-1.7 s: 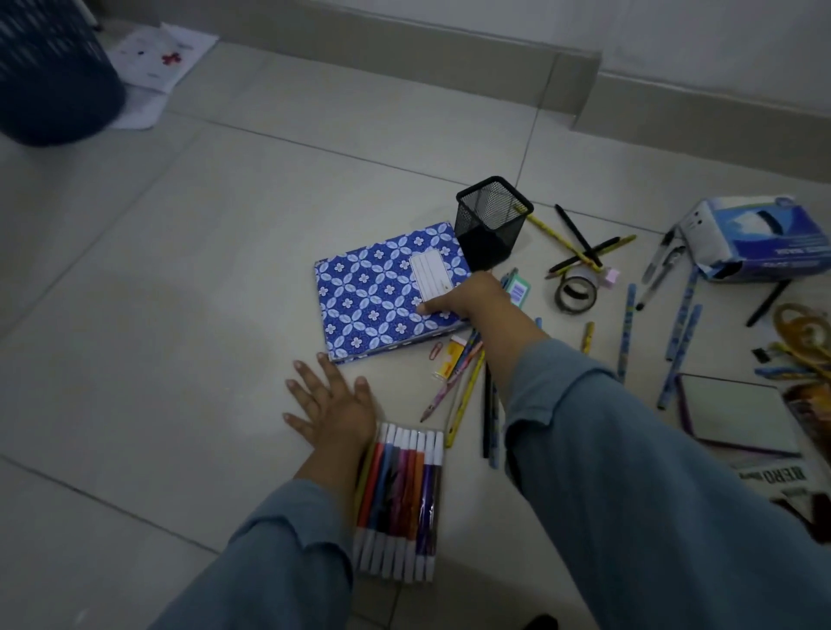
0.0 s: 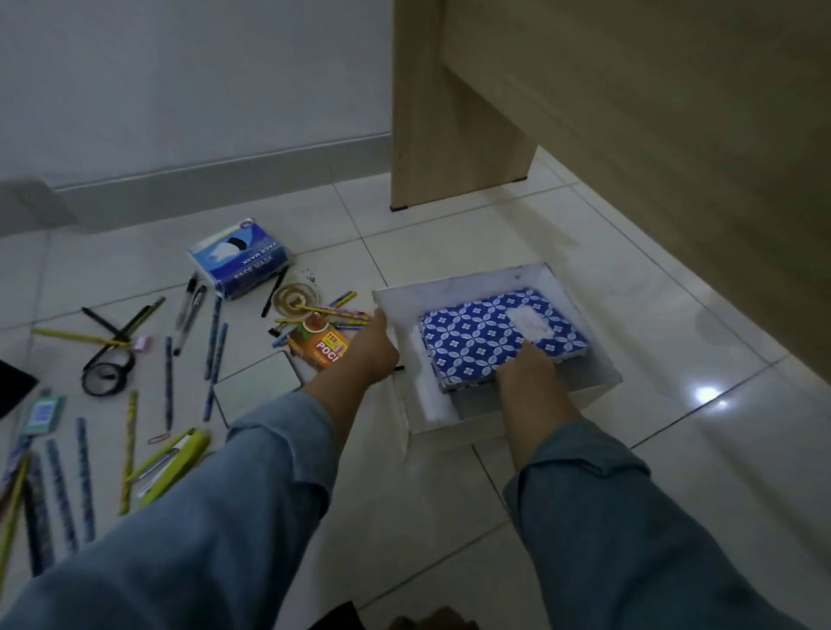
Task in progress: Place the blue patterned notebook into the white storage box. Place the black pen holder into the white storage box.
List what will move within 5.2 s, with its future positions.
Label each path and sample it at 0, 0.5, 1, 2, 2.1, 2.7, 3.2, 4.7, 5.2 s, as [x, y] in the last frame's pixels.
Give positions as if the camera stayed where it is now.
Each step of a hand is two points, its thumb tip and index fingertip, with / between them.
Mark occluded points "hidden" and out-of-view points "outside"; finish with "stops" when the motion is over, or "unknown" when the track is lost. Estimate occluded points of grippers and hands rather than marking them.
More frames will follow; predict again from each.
black mesh pen holder: [10, 387] [10, 387] [10, 387] [10, 387] [10, 387] [20, 361] [316, 273] [414, 324] [412, 314]
left hand: [385, 348]/[371, 300] [385, 355]/[380, 315] [386, 355]/[385, 316] outside outside [2, 365]/outside [308, 278]/[259, 241] [426, 322]/[425, 288] [388, 340]/[364, 302]

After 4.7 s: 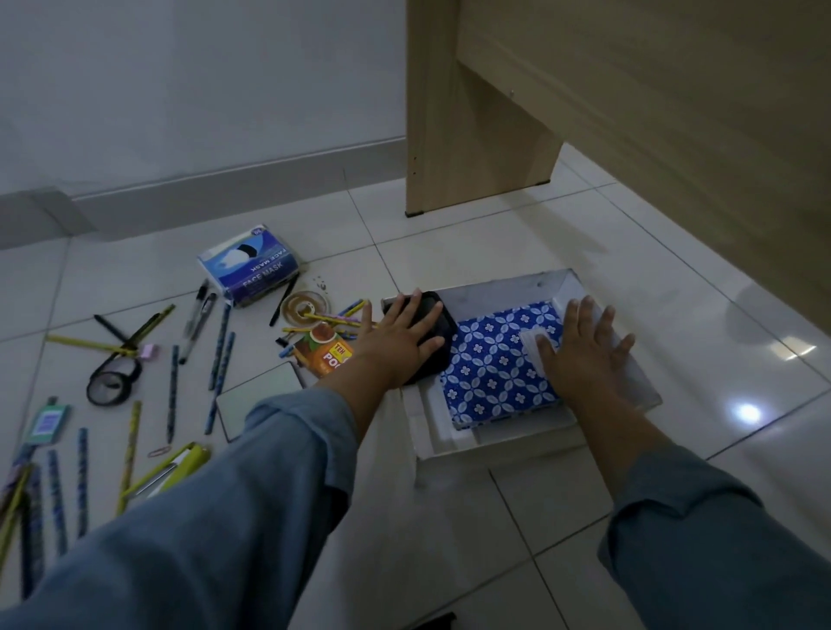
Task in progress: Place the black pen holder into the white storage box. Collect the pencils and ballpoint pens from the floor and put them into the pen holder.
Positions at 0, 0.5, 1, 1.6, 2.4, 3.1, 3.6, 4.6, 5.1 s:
bunch of mostly blue patterned pencils: [29, 517] [29, 517] [29, 517] [50, 519] [60, 484] [65, 484] [145, 452] [291, 370] [286, 359]
left hand: [438, 335]/[438, 297] [397, 354]/[372, 312] [122, 431]/[114, 420] [23, 488]/[11, 481] [29, 475]/[23, 479] [43, 471]/[55, 487] [102, 408]/[125, 409] [216, 374]/[240, 370] [230, 386]/[232, 406]
right hand: [540, 334]/[577, 302] [495, 304]/[509, 284] [191, 404]/[191, 402] [114, 451]/[117, 438] [187, 365]/[211, 355] [193, 372]/[210, 373] [112, 448]/[137, 470] [246, 367]/[245, 371] [243, 344]/[243, 368]

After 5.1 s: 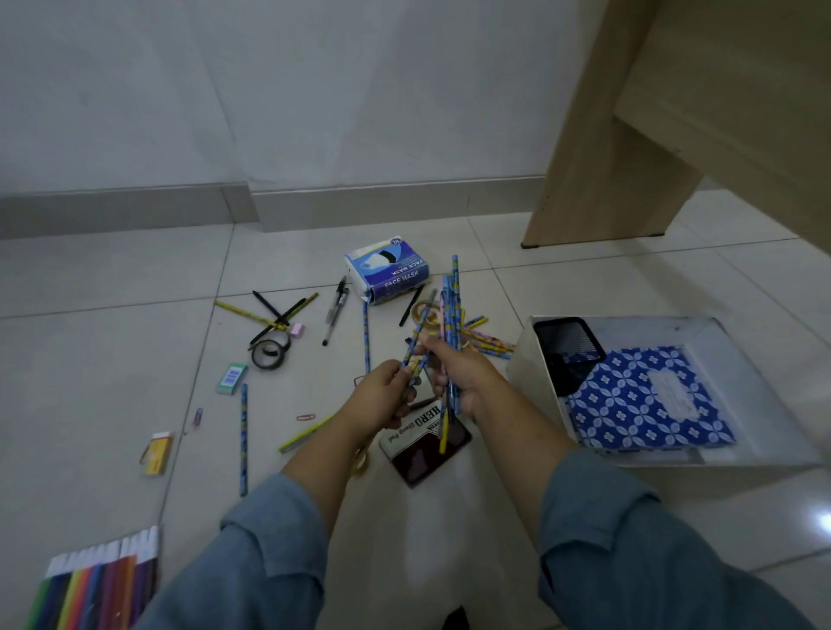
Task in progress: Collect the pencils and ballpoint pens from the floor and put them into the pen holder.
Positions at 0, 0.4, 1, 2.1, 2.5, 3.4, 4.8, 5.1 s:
bunch of mostly blue patterned pencils: [449, 353] [448, 349] [476, 343] [609, 280] [609, 284] [576, 324] [568, 315] [568, 315]
left hand: [409, 366]/[412, 384] [415, 359]/[413, 373] [358, 356]/[373, 379] [471, 297]/[491, 306] [553, 315]/[564, 319] [561, 356]/[556, 316] [527, 312]/[517, 303] [410, 340]/[407, 336]
right hand: [418, 333]/[414, 354] [418, 333]/[428, 349] [461, 316]/[458, 337] [574, 263]/[575, 283] [575, 281]/[577, 293] [588, 297]/[587, 277] [600, 276]/[595, 256] [472, 306]/[462, 299]

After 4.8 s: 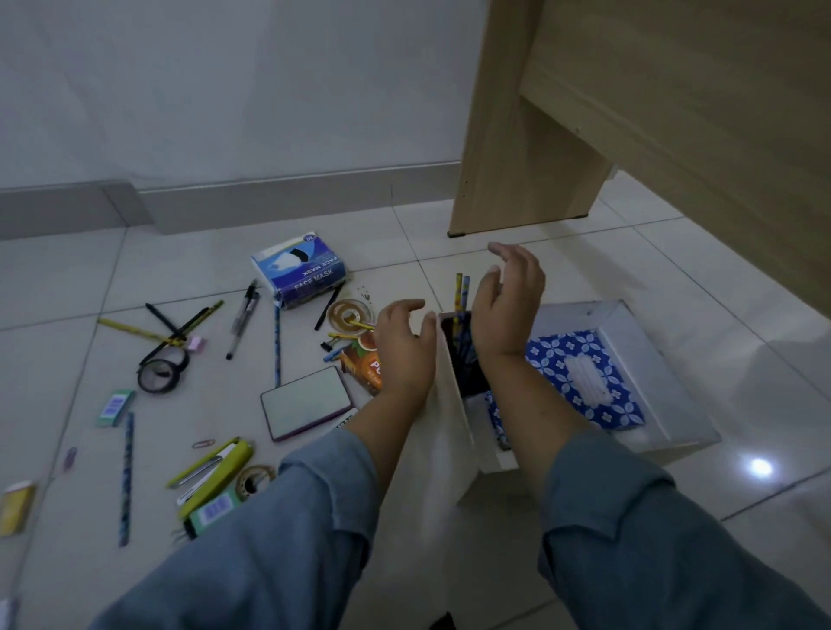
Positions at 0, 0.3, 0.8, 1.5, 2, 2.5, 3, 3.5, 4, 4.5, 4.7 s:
bunch of yellow and blue pencils: [348, 340] [348, 340] [374, 331] [365, 341] [229, 370] [288, 383] [444, 293] [521, 271] [489, 313] [481, 314] [487, 319]
left hand: [428, 311]/[421, 301] [310, 350]/[310, 344] [291, 354]/[273, 348] [252, 368]/[253, 375] [120, 481]/[104, 480] [229, 393]/[245, 393] [377, 317]/[383, 318] [450, 323]/[447, 305] [452, 324]/[448, 308] [448, 322]/[445, 306] [442, 319]/[443, 307]
right hand: [498, 269]/[493, 246] [372, 308]/[363, 301] [387, 338]/[389, 330] [374, 347]/[374, 339] [223, 379]/[244, 371] [243, 365]/[253, 375] [427, 254]/[417, 284] [511, 251]/[503, 265] [480, 282]/[487, 279] [500, 284]/[501, 265] [497, 278]/[494, 263]

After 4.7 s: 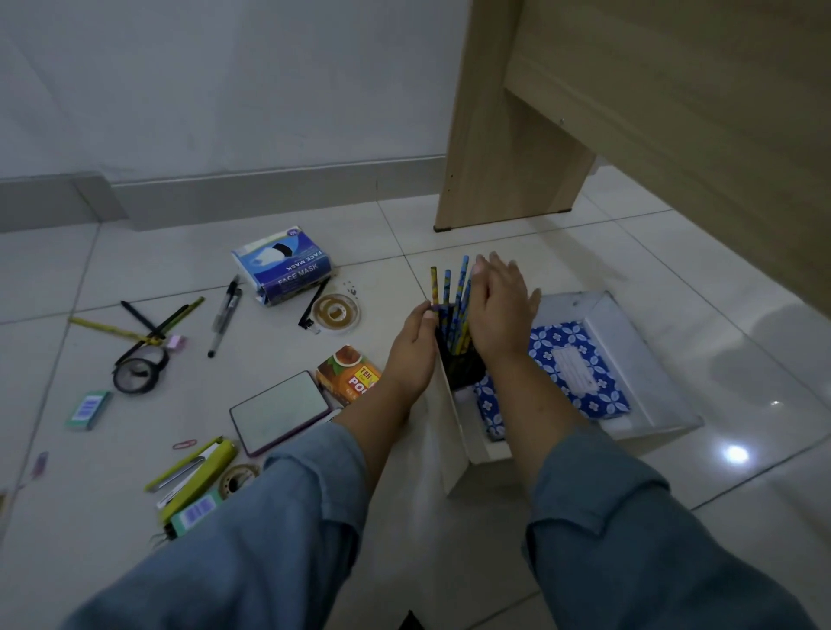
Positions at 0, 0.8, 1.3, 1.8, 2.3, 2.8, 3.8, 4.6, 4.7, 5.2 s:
bunch of yellow pencils and black pens: [148, 333] [148, 333] [145, 327] [153, 330] [163, 335] [166, 334] [244, 272] [441, 237] [439, 239] [437, 255]
bunch of black and clear ballpoint pens: [225, 314] [225, 314] [225, 314] [225, 314] [225, 314] [224, 311] [290, 285] [517, 245] [513, 248] [475, 263]
left hand: [428, 311]/[429, 299] [216, 365]/[216, 363] [151, 327]/[143, 325] [169, 319]/[123, 323] [167, 338]/[159, 332] [150, 344]/[147, 343] [249, 279]/[254, 280] [457, 254]/[462, 247] [455, 257]/[460, 248] [455, 279]/[458, 268]
right hand: [483, 268]/[480, 254] [305, 366]/[297, 360] [296, 307]/[308, 298] [296, 326]/[294, 318] [286, 335]/[293, 306] [220, 313]/[252, 303] [295, 284]/[287, 288] [489, 261]/[489, 251] [484, 265]/[485, 255] [473, 278]/[472, 260]

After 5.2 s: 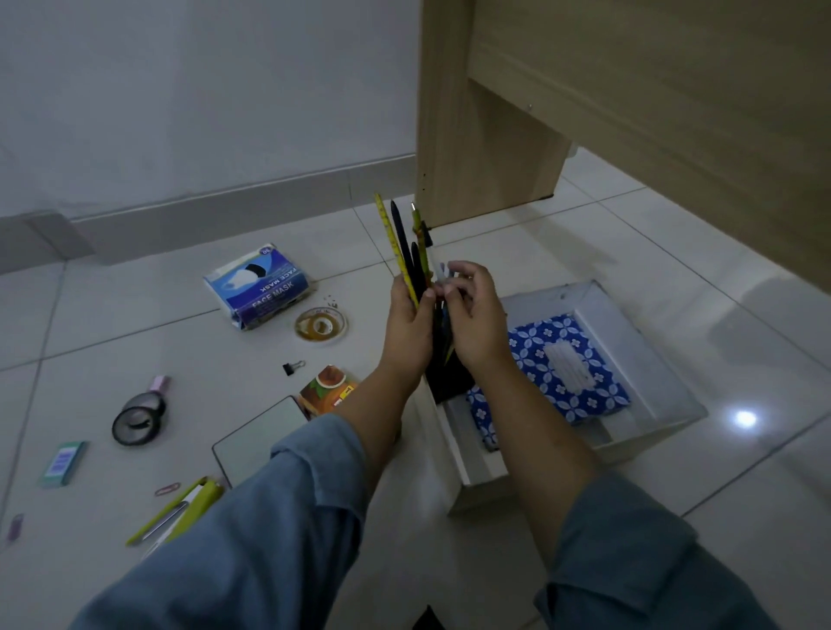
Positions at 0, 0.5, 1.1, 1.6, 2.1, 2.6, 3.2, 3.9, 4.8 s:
bunch of yellow pencils and black pens: [409, 264] [418, 270] [432, 274] [431, 281] [439, 274] [430, 254] [425, 264] [424, 315] [424, 315]
bunch of black and clear ballpoint pens: [441, 275] [466, 270] [452, 312] stops
left hand: [430, 288]/[432, 276] [434, 301]/[434, 291] [440, 302]/[442, 285] [433, 301]/[441, 291] [445, 297]/[455, 298] [431, 280]/[439, 274] [433, 281]/[432, 275] [419, 333]/[402, 303] [274, 415]/[269, 396]
right hand: [449, 284]/[446, 265] [457, 271]/[452, 262] [451, 280]/[467, 259] [440, 279]/[448, 268] [444, 258]/[437, 250] [485, 244]/[490, 223] [460, 302]/[457, 287] [445, 290]/[444, 262] [326, 417]/[358, 379]

